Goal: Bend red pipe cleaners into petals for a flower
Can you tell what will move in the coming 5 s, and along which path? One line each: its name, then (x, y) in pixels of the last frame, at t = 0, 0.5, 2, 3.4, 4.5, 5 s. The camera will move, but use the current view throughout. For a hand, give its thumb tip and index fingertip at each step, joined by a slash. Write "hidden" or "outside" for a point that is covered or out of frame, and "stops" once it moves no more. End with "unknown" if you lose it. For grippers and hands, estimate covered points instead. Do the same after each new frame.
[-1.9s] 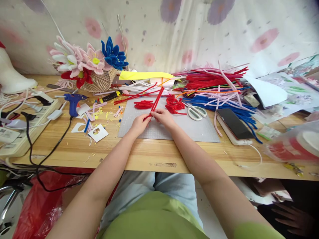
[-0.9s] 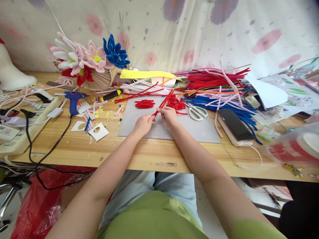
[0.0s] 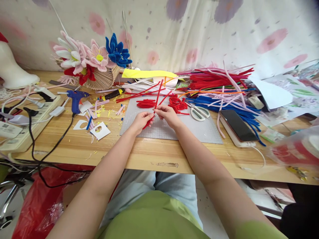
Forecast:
left hand: (155, 114)/(154, 117) (155, 114)/(154, 116) (155, 113)/(153, 114) (153, 114)/(153, 115) (149, 107)/(147, 109) (144, 103)/(142, 99)
right hand: (154, 109)/(156, 112) (154, 111)/(157, 114) (154, 110)/(154, 111) (155, 110)/(156, 112) (149, 112)/(149, 113) (152, 115)/(152, 117)

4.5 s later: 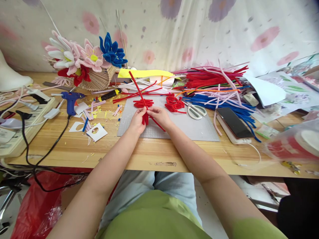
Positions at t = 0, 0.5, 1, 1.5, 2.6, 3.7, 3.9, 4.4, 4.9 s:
red pipe cleaner petal: (147, 114) (149, 115) (158, 111) (154, 114) (150, 122) (153, 118) (152, 119) (152, 118) (149, 117)
left hand: (146, 107)/(144, 109) (141, 103)/(138, 99) (151, 111)/(152, 112) (154, 114)/(152, 114) (146, 110)/(146, 112) (150, 109)/(150, 110) (150, 110)/(149, 111) (151, 110)/(150, 113) (147, 108)/(146, 110)
right hand: (145, 112)/(146, 113) (149, 115)/(149, 117) (157, 107)/(157, 108) (154, 110)/(153, 111) (145, 116)/(146, 119) (149, 113)/(150, 119) (148, 114)/(150, 120) (147, 114)/(148, 119) (145, 115)/(146, 122)

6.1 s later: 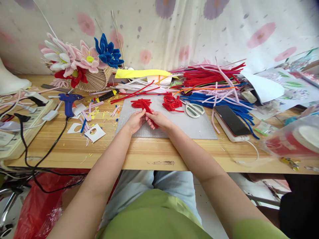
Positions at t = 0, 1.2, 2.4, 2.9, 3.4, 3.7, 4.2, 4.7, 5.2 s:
left hand: (148, 108)/(153, 110) (155, 116)/(155, 119) (149, 114)/(150, 113) (150, 115)/(151, 116) (153, 115)/(154, 119) (153, 115)/(154, 117) (151, 116)/(154, 118) (150, 117)/(152, 118) (157, 120)/(156, 119)
right hand: (145, 113)/(147, 119) (150, 106)/(151, 109) (149, 112)/(147, 111) (148, 112)/(149, 114) (153, 106)/(152, 109) (152, 110)/(149, 110) (148, 112)/(150, 116) (147, 114)/(148, 117) (149, 112)/(150, 114)

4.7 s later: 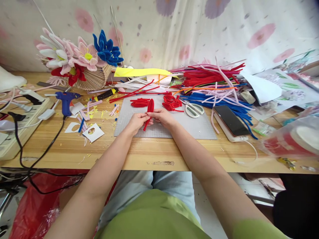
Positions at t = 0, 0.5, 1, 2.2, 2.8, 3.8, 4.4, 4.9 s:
left hand: (150, 117)/(152, 118) (157, 119)/(156, 118) (151, 115)/(152, 116) (147, 112)/(149, 113) (148, 111)/(152, 112) (147, 112)/(151, 111) (146, 110)/(150, 108) (148, 113)/(151, 112)
right hand: (147, 114)/(147, 116) (148, 111)/(150, 113) (148, 112)/(148, 114) (148, 114)/(148, 109) (148, 109)/(151, 111) (150, 110)/(151, 109) (151, 110)/(152, 106) (150, 109)/(149, 110)

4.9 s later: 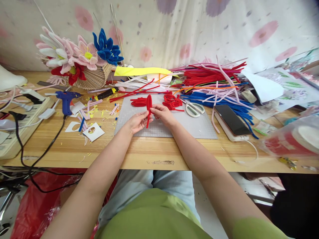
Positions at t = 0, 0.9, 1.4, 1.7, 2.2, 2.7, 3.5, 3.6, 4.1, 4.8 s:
red pipe cleaner petal: (149, 105) (150, 105) (151, 105) (149, 105) (154, 109) (154, 110) (153, 107) (153, 106) (152, 107) (154, 105)
left hand: (148, 113)/(151, 112) (148, 111)/(148, 111) (147, 112)/(148, 112) (146, 110)/(146, 109) (150, 114)/(151, 116) (152, 117)/(152, 118) (154, 118)/(152, 116) (153, 116)/(152, 115) (151, 116)/(150, 117) (148, 110)/(144, 109)
right hand: (150, 109)/(150, 109) (153, 108)/(157, 105) (151, 112)/(153, 108) (147, 113)/(150, 103) (147, 111)/(150, 111) (148, 113)/(151, 113) (148, 111)/(151, 112) (148, 110)/(152, 111) (148, 112)/(150, 114) (149, 109)/(151, 110)

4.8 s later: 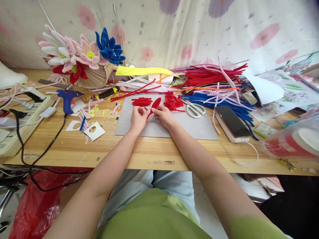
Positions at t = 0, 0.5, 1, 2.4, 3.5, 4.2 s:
left hand: (149, 110)/(145, 109) (153, 111)/(153, 111) (153, 115)/(152, 116) (151, 111)/(150, 109) (153, 111)/(152, 113) (152, 113)/(149, 116)

